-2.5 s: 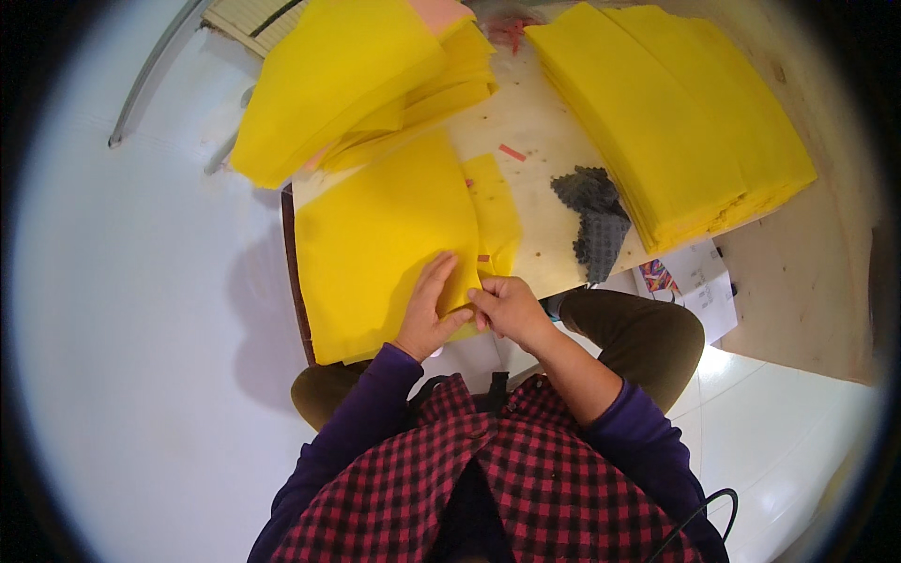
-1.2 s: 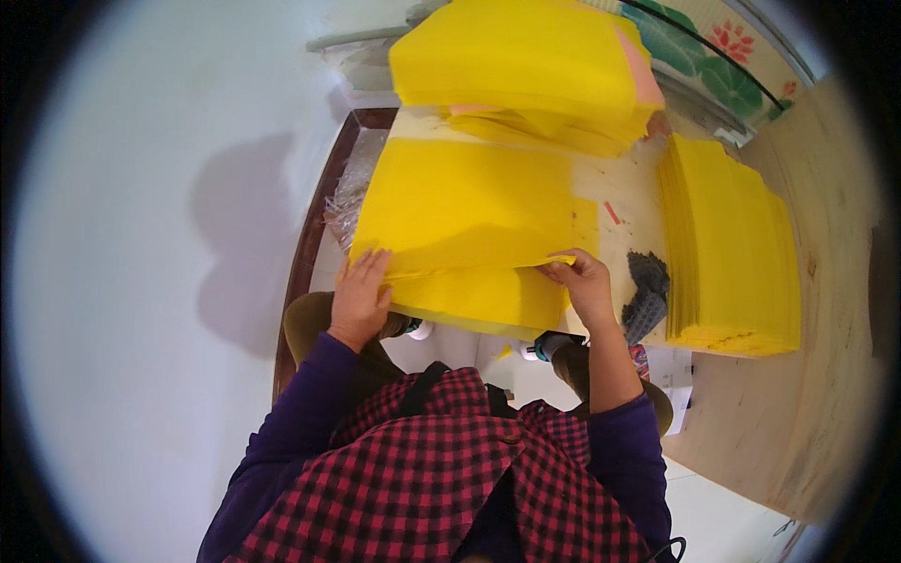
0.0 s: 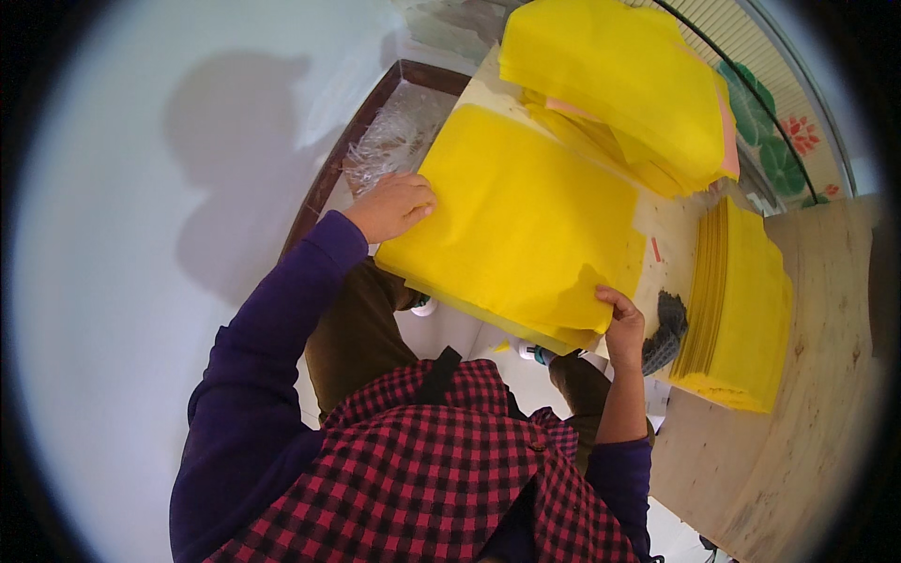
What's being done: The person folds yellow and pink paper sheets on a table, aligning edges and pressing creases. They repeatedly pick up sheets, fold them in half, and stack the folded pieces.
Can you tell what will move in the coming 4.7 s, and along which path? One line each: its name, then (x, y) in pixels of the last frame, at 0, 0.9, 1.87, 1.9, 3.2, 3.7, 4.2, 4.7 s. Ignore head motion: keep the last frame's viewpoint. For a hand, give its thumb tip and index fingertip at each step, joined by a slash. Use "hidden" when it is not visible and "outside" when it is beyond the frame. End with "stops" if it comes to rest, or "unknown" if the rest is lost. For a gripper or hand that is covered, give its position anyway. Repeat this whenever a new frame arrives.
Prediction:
left hand: (426, 212)/(425, 208) (426, 243)/(437, 226) (420, 188)/(418, 162) (422, 183)/(418, 158) (427, 137)/(439, 139) (416, 267)/(439, 218) (402, 218)/(403, 175) (392, 214)/(384, 169)
right hand: (593, 308)/(597, 294) (591, 310)/(593, 295) (582, 321)/(589, 299) (582, 322)/(590, 299) (583, 321)/(587, 302) (601, 288)/(600, 278) (607, 280)/(607, 269) (610, 277)/(609, 266)

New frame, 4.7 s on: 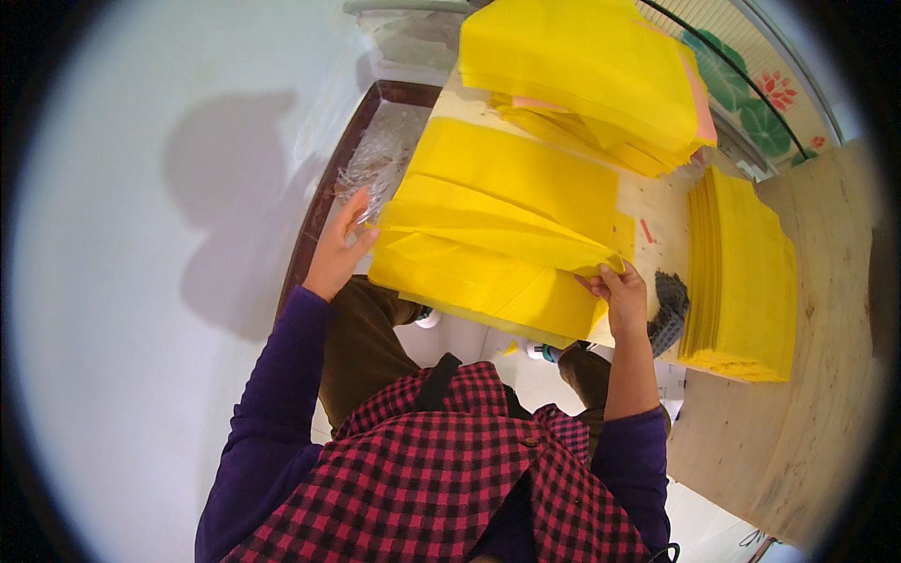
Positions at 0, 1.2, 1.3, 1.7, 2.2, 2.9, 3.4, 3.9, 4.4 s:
left hand: (378, 231)/(366, 190) (410, 271)/(417, 266) (410, 266)/(416, 261) (408, 266)/(414, 259) (408, 285)/(421, 273) (416, 285)/(413, 262) (415, 273)/(422, 260) (458, 277)/(458, 245) (512, 269)/(504, 249)
right hand: (602, 265)/(600, 255) (607, 247)/(604, 245) (607, 245)/(605, 244) (615, 226)/(611, 227) (620, 212)/(615, 209) (617, 227)/(614, 226) (612, 245)/(606, 239) (613, 251)/(605, 244) (616, 254)/(603, 247)

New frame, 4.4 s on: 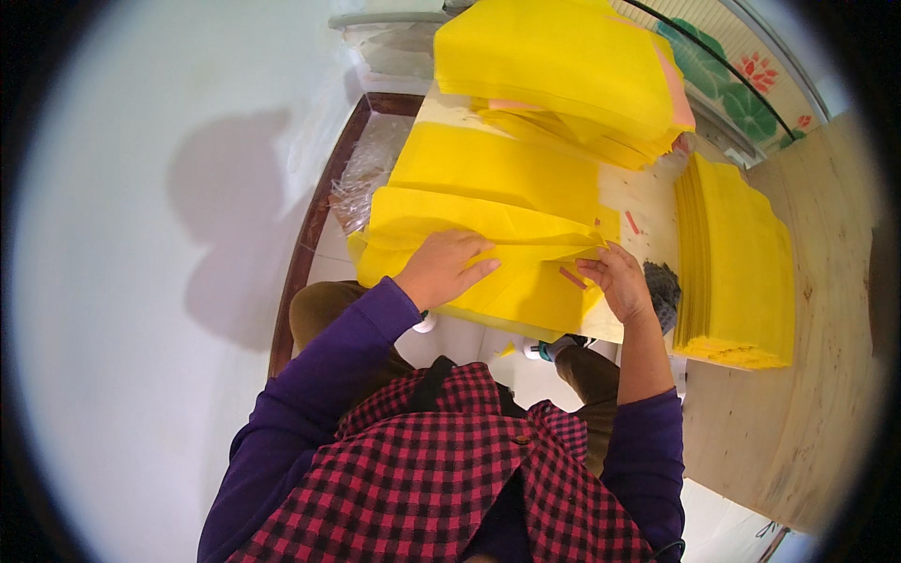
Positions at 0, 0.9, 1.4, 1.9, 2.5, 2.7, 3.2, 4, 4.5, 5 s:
left hand: (495, 265)/(487, 247) (494, 299)/(489, 275) (377, 230)/(375, 208) (381, 233)/(378, 203) (378, 207)/(372, 189) (427, 202)/(430, 161) (409, 203)/(409, 189) (379, 175)/(384, 173) (370, 209)/(377, 208) (375, 225)/(378, 228)
right hand: (601, 246)/(588, 240) (583, 240)/(583, 243) (587, 226)/(584, 228) (592, 225)/(588, 224) (591, 226)/(588, 223) (590, 231)/(588, 224) (591, 231)/(588, 226) (595, 225)/(591, 222) (584, 267)/(578, 264) (580, 277)/(580, 282)

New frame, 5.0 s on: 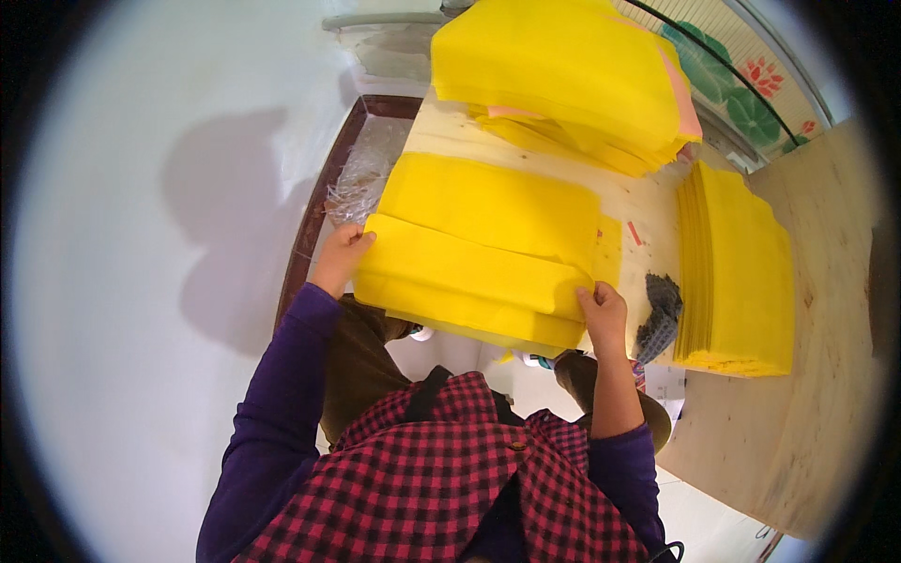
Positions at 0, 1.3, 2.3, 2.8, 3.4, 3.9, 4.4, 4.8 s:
left hand: (371, 237)/(374, 240) (369, 245)/(368, 247) (372, 244)/(371, 248) (377, 245)/(372, 228) (440, 261)/(423, 223) (473, 274)/(463, 235) (403, 259)/(388, 223) (453, 288)/(449, 247)
right hand: (581, 289)/(581, 294) (578, 287)/(590, 278) (460, 285)/(495, 246) unknown

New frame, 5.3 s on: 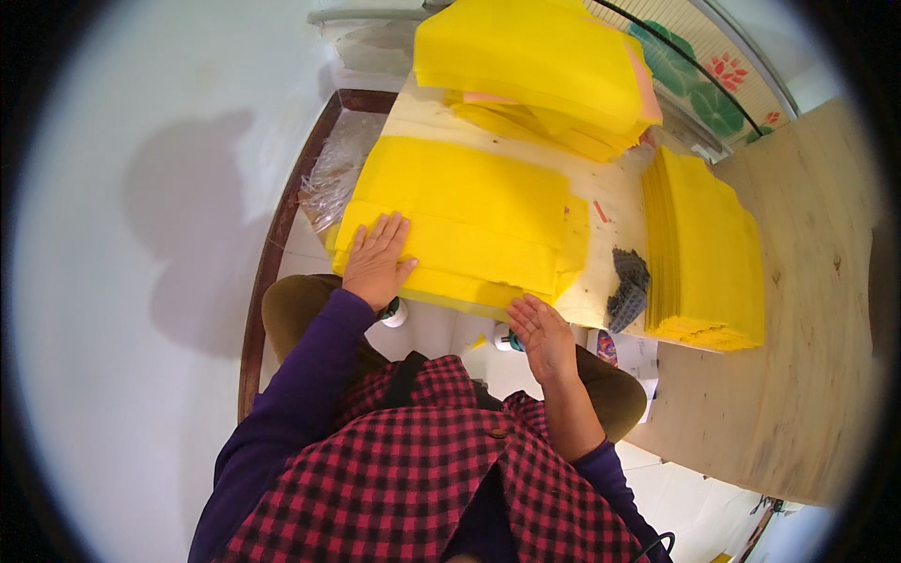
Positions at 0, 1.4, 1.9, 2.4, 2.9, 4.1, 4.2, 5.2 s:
yellow paper sheets: hidden (456, 224) (468, 226) (464, 228) (456, 237) (450, 239) (450, 240) (452, 247)
right hand: (542, 303)/(531, 294) (547, 203)/(545, 205) (554, 211)/(549, 201) (555, 218)/(553, 207) (551, 216)/(552, 207) (550, 247)/(551, 244) (552, 248)/(551, 245) (563, 250)/(551, 240)

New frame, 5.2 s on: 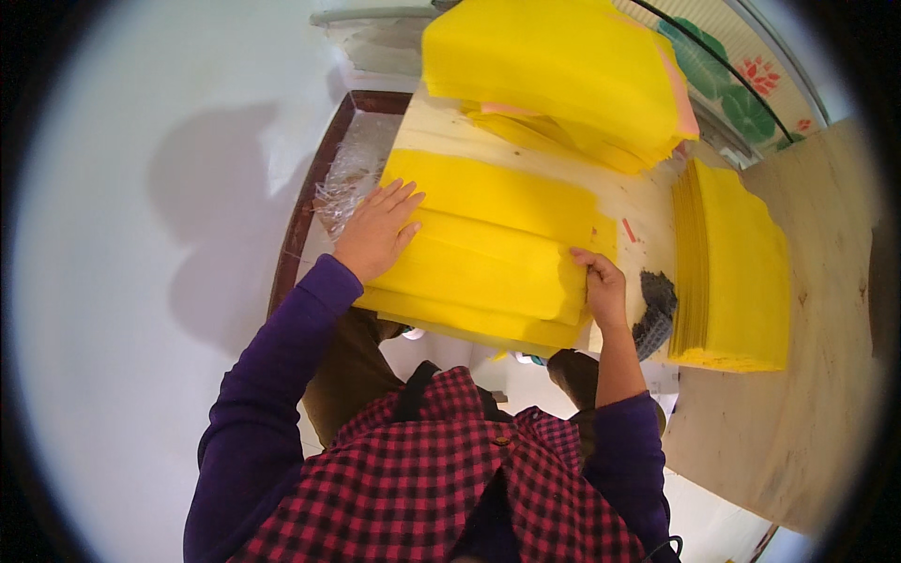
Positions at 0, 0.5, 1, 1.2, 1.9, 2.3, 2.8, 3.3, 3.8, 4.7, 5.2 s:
yellow paper sheets: (472, 270) (473, 267) (473, 267) (472, 269) (462, 262) (454, 262) (455, 263) (450, 261) (461, 266) stops
left hand: (410, 225)/(416, 195) (416, 244)/(419, 208) unknown
right hand: (589, 270)/(576, 261) (590, 266)/(579, 251) (591, 266)/(594, 249) (578, 266)/(595, 245) (509, 266)/(540, 226) unknown

